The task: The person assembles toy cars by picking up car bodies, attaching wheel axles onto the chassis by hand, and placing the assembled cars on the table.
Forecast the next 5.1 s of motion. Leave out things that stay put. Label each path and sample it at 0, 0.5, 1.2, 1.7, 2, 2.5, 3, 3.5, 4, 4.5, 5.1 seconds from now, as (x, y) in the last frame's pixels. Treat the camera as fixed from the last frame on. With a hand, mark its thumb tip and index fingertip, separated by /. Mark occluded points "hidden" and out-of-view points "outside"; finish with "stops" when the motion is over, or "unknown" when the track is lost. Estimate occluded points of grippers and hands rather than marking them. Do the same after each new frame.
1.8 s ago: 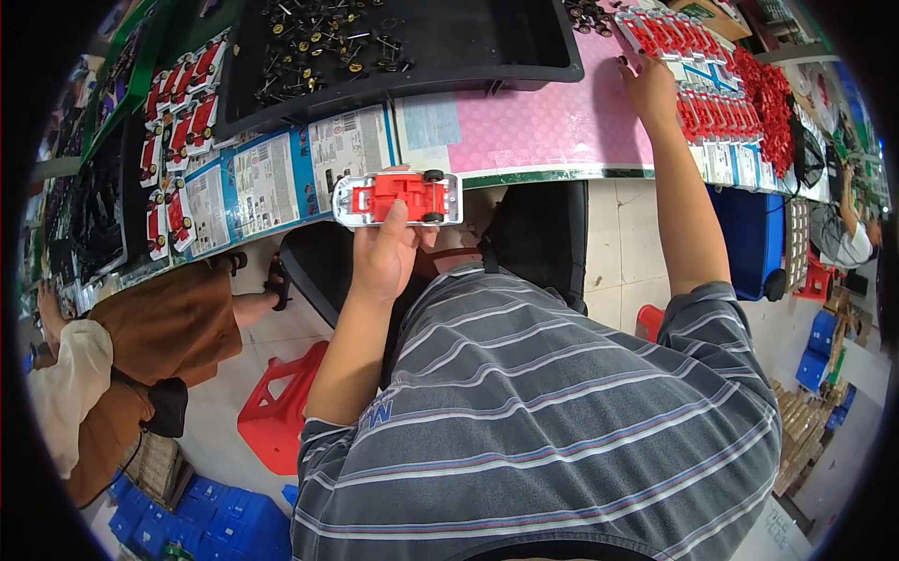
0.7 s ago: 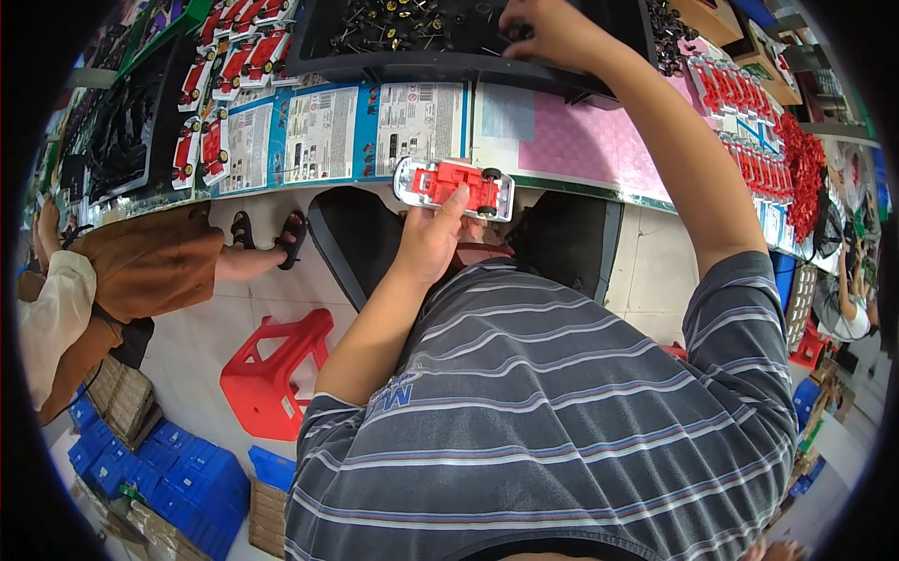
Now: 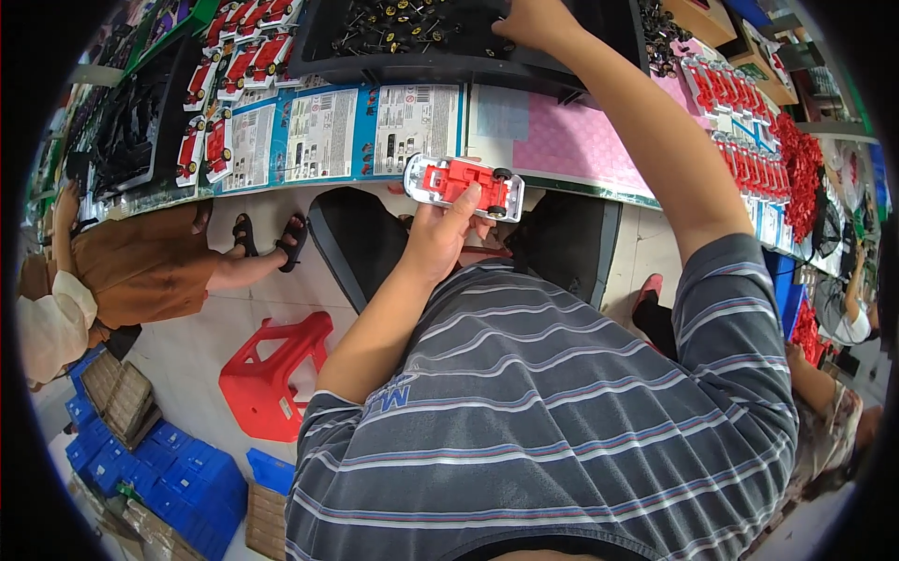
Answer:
red and white toy car: (464, 188) (478, 177) (471, 203) (476, 223) (472, 219) (397, 189) (253, 152) (235, 150) (205, 149) (197, 150) (197, 150)
red and white toy car: (726, 161) (726, 161) (726, 161) (726, 161) (726, 161) (726, 161) (726, 161) (726, 161) (726, 161) (723, 156) (536, 180)
axle with black wheels: hidden (468, 163) (446, 187) (455, 202) (446, 199) (370, 167) hidden hidden hidden hidden hidden
left hand: (473, 187)/(481, 169) (499, 197)/(502, 181) (490, 217)/(491, 197) (461, 215)/(500, 209) (482, 233)/(494, 215) (378, 189)/(398, 168) (239, 146)/(251, 150) (260, 153)/(229, 174) (218, 159)/(196, 172) (325, 185)/(307, 174) (541, 182)/(546, 157)
right hand: (501, 27)/(518, 8) (481, 186)/(483, 137) (470, 197)/(467, 152) (475, 192)/(478, 182) (497, 167)/(505, 146) (660, 139)/(664, 142) (662, 138)/(665, 140) (659, 136)/(663, 137) (661, 142)/(665, 141) (714, 170)/(733, 163) (658, 149)/(671, 144)

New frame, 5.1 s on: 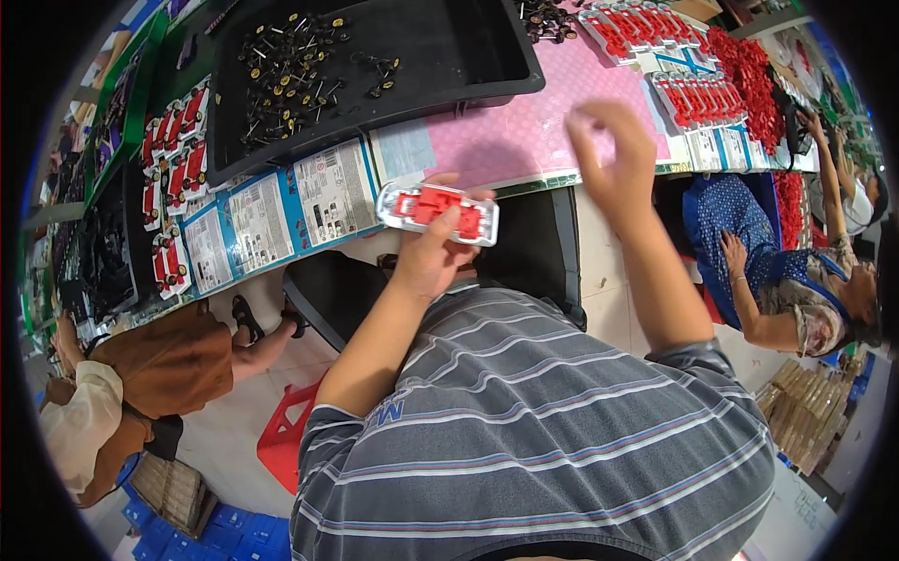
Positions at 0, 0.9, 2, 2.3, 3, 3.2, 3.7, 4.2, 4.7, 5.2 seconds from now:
red and white toy car: (437, 213) (429, 222) (375, 242) (372, 239) (358, 247) (383, 236) (357, 273) (238, 263) (183, 255) (172, 256)
axle with black wheels: hidden (473, 222) (430, 230) (428, 223) (423, 223) (393, 227) (331, 239) (285, 250) hidden hidden
axle with black wheels: hidden hidden hidden (406, 63) (419, 177) (387, 213) (364, 239) (233, 240) hidden hidden
left hand: (452, 207)/(457, 177) (443, 223)/(444, 204) (409, 234)/(410, 209) (406, 222)/(418, 217) (411, 234)/(411, 213) (444, 236)/(435, 214) (431, 253)/(427, 232) (241, 249)/(254, 233) (175, 249)/(178, 250) (192, 256)/(172, 269)
right hand: (567, 127)/(580, 115) (486, 250)/(481, 197) (396, 80)/(376, 55) (417, 72)/(393, 45) (431, 201)/(416, 160) (401, 236)/(385, 185) (383, 253)/(369, 206) (551, 125)/(553, 121) (545, 124)/(548, 119) (552, 128)/(552, 121)

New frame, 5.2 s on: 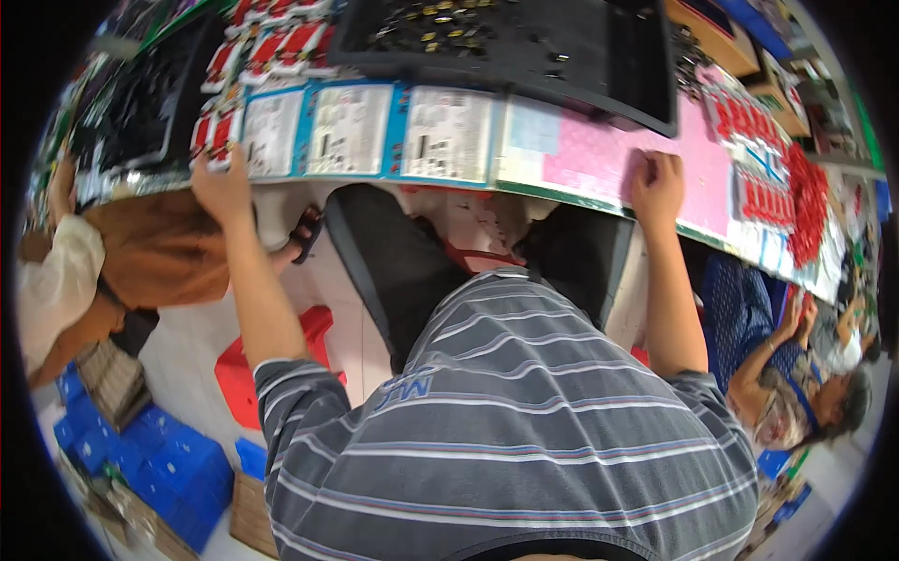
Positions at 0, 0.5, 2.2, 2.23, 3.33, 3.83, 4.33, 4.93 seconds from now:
red and white toy car: (223, 130) (201, 139) stops
red and white toy car: (716, 112) (718, 113) (582, 214) (578, 215) (516, 188) (503, 182) (515, 210) (515, 218)
axle with black wheels: hidden hidden (584, 220) (581, 221) (542, 198) (535, 192) hidden hidden
axle with black wheels: hidden hidden hidden hidden hidden (534, 154) (525, 178) (496, 205)
left hand: (236, 144)/(207, 150) (308, 174)/(281, 173) (572, 221)/(569, 195) (572, 220)/(568, 197) (523, 192)/(525, 178) (526, 201)/(524, 183) (542, 233)/(535, 202) (530, 247)/(531, 229)
right hand: (645, 165)/(648, 159) (715, 143)/(729, 131) (579, 249)/(600, 221) (577, 250)/(598, 220) (583, 60)/(570, 26) (530, 180)/(541, 123) (521, 208)/(529, 157) (493, 246)/(502, 183)

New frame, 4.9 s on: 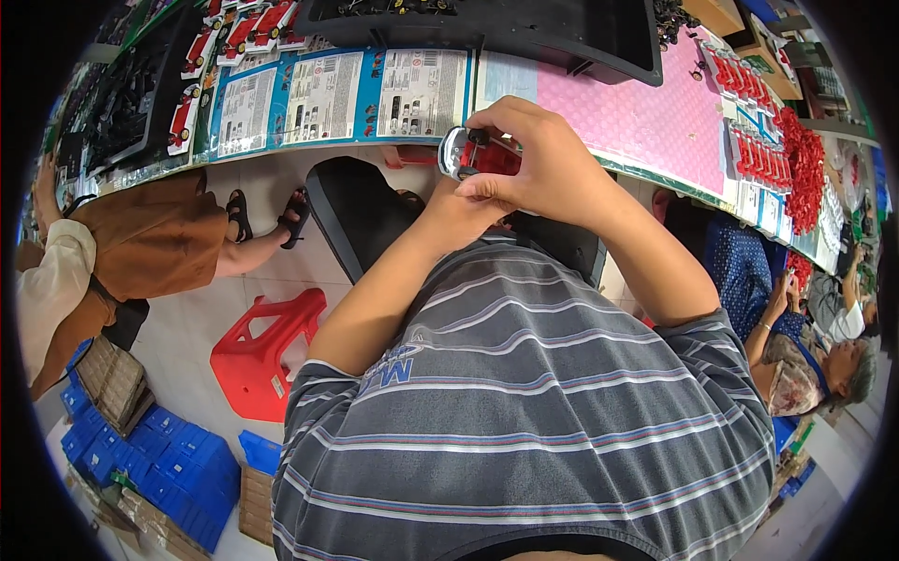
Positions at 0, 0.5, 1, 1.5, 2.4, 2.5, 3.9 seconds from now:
red and white toy car: (489, 158) (464, 170) (258, 118) (214, 108) (211, 105) (211, 105) (184, 117)
red and white toy car: (739, 154) (739, 154) (739, 154) (739, 154) (724, 144) stops
axle with black wheels: (472, 153) (440, 144) hidden hidden hidden hidden hidden
left hand: (514, 203)/(515, 185) (477, 175)/(480, 147) (250, 111)/(265, 112) (207, 97)/(194, 113) (248, 108)/(211, 109) (247, 108)/(212, 110) (331, 146)/(320, 145)
right hand: (470, 195)/(477, 131) (486, 161)/(494, 106) (618, 124)/(621, 122) (695, 142)/(703, 138) (708, 160)/(726, 155) (708, 160)/(726, 155) (714, 177)/(726, 170)

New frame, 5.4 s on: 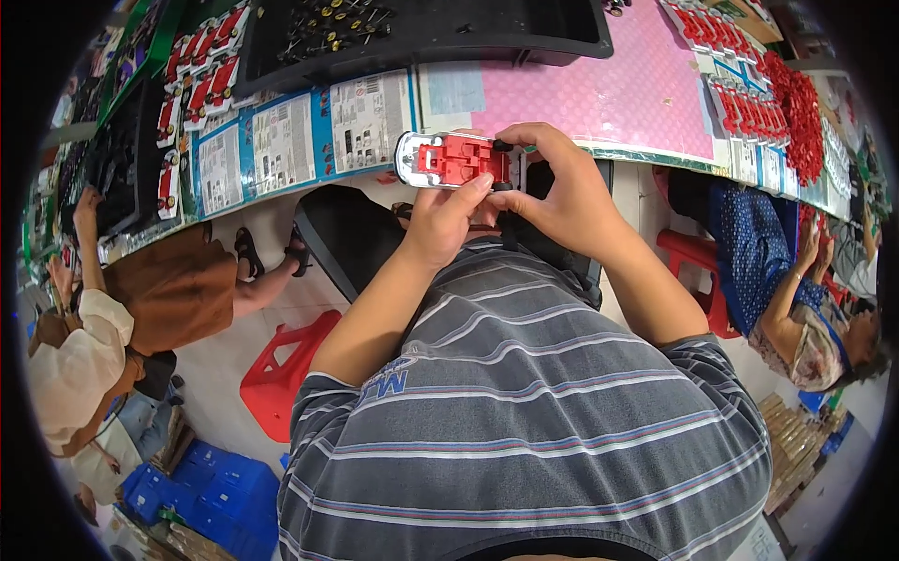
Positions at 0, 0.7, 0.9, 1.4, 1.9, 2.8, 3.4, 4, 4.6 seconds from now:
red and white toy car: (458, 163) (416, 179) (405, 178) (413, 165) (267, 181) (182, 179) (169, 183) stops
red and white toy car: (722, 107) (722, 107) (722, 107) (722, 107) (722, 107) (722, 107) (729, 111) (483, 151) (481, 165)
axle with black wheels: (503, 165) (470, 172) (463, 170) hidden hidden hidden hidden hidden hidden
axle with black wheels: (468, 28) (487, 22) outside (406, 161) hidden hidden hidden hidden hidden
left hand: (482, 177)/(484, 148) (450, 185)/(454, 152) (443, 182)/(442, 145) (464, 185)/(472, 178) (269, 171)/(284, 153) (202, 186)/(176, 202) (370, 165)/(363, 158) (458, 169)/(459, 128) (474, 169)/(477, 146)
right hand: (503, 201)/(507, 139) (490, 40)/(477, 35) outside (420, 184)/(435, 149) (554, 102)/(567, 100) (599, 100)/(606, 102) (731, 133)/(740, 129) (616, 21)/(628, 16) (650, 28)/(642, 34)

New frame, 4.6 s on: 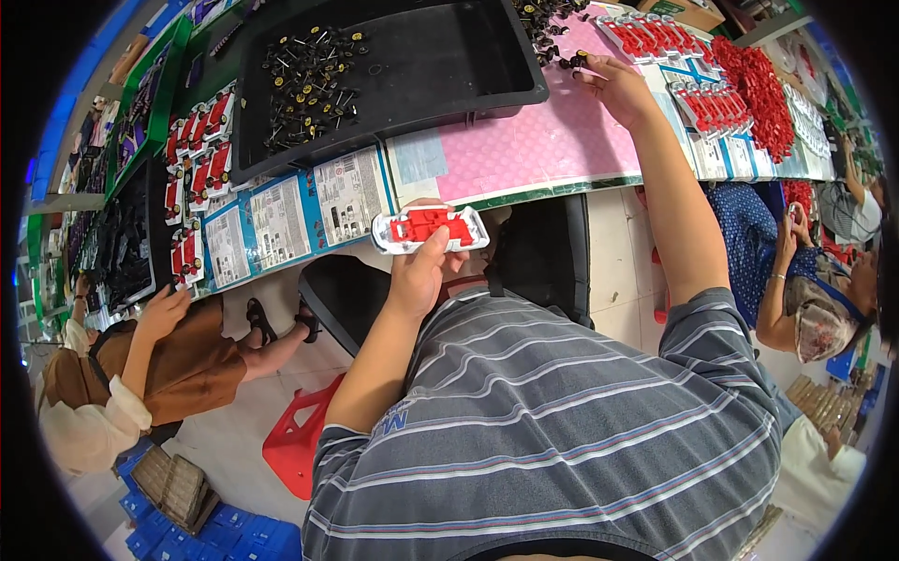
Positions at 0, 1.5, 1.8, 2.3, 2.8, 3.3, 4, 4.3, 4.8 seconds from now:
red and white toy car: (430, 230) (433, 231) (412, 238) (380, 234) (376, 228) (365, 254) (200, 263) (195, 256) (207, 247)
red and white toy car: (691, 109) (691, 109) (691, 109) (691, 109) (691, 109) (691, 109) (691, 109) (691, 109) (674, 116)
axle with black wheels: (579, 65) (470, 222) (461, 226) (443, 219) (437, 233) (430, 248) hidden hidden hidden
axle with black wheels: hidden hidden hidden (358, 84) (399, 218) (371, 232) hidden hidden hidden
axle with black wheels: hidden (549, 110) (549, 110) (549, 110) (549, 110) (549, 110) (564, 117) (569, 120) hidden
left hand: (442, 228)/(444, 206) (457, 232)/(460, 205) (442, 236)/(444, 210) (420, 232)/(420, 202) (450, 239)/(448, 219) (397, 247)/(395, 229) (186, 256)/(193, 251) (186, 250)/(185, 258) (280, 245)/(270, 240)
right hand: (591, 55)/(585, 63) (483, 246)/(473, 199) (473, 251)/(458, 202) (356, 102)/(357, 72) (412, 236)/(403, 193) (432, 213)/(432, 175) (554, 108)/(543, 81) (571, 139)/(566, 105) (682, 137)/(704, 128)

